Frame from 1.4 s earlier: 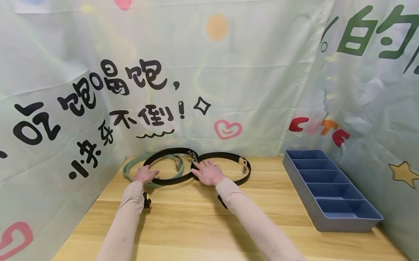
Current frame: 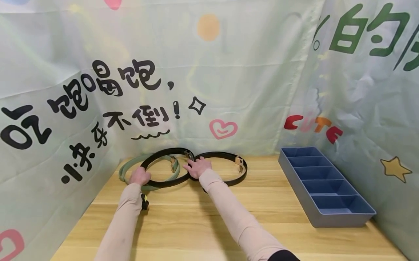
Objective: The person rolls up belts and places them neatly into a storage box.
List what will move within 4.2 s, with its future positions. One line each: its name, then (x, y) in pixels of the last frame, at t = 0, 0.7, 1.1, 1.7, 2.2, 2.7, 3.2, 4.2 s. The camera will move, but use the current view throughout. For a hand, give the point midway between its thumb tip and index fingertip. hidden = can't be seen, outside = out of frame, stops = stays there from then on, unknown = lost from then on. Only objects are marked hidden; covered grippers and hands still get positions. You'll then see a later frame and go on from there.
black belt with dark silver buckle: (167, 167) (176, 163) (195, 166) (223, 181) (226, 184) (230, 182) (233, 178) (239, 193)
left hand: (148, 176) (156, 168) (173, 168) (202, 178) (204, 181) (206, 170) (205, 176) (219, 206)
right hand: (188, 164) (201, 161) (221, 163) (252, 178) (255, 171) (254, 172) (258, 171) (269, 204)

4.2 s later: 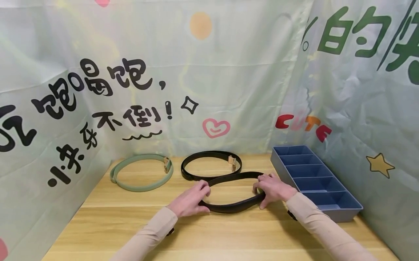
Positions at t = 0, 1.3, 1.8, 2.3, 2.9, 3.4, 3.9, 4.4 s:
black belt with dark silver buckle: (232, 192) (236, 194) (238, 193) (238, 184) (236, 183) (234, 188) (241, 185) (243, 182)
left hand: (212, 206) (207, 204) (203, 212) (195, 212) (200, 212) stops
right hand: (262, 202) (266, 178) (268, 172) (277, 154) (269, 155) (252, 160) (262, 161) (265, 159)

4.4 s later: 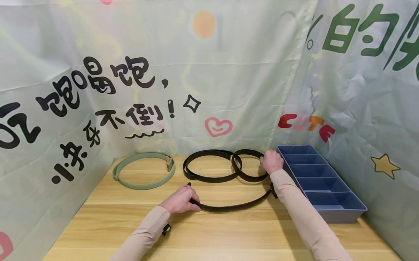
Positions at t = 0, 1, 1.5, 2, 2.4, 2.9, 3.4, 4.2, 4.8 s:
left hand: (203, 210) (202, 194) (194, 190) (205, 197) (200, 192) (201, 186) (204, 203) (203, 199) (203, 199)
right hand: (268, 159) (208, 207) (209, 208) (209, 204) (207, 201) (206, 196) stops

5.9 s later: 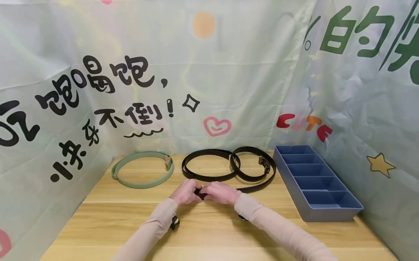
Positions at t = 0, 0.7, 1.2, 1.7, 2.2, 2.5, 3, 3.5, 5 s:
right hand: (204, 200) (207, 200) (209, 199) (208, 200) (212, 200) (211, 201) (211, 202) (211, 204) (212, 206)

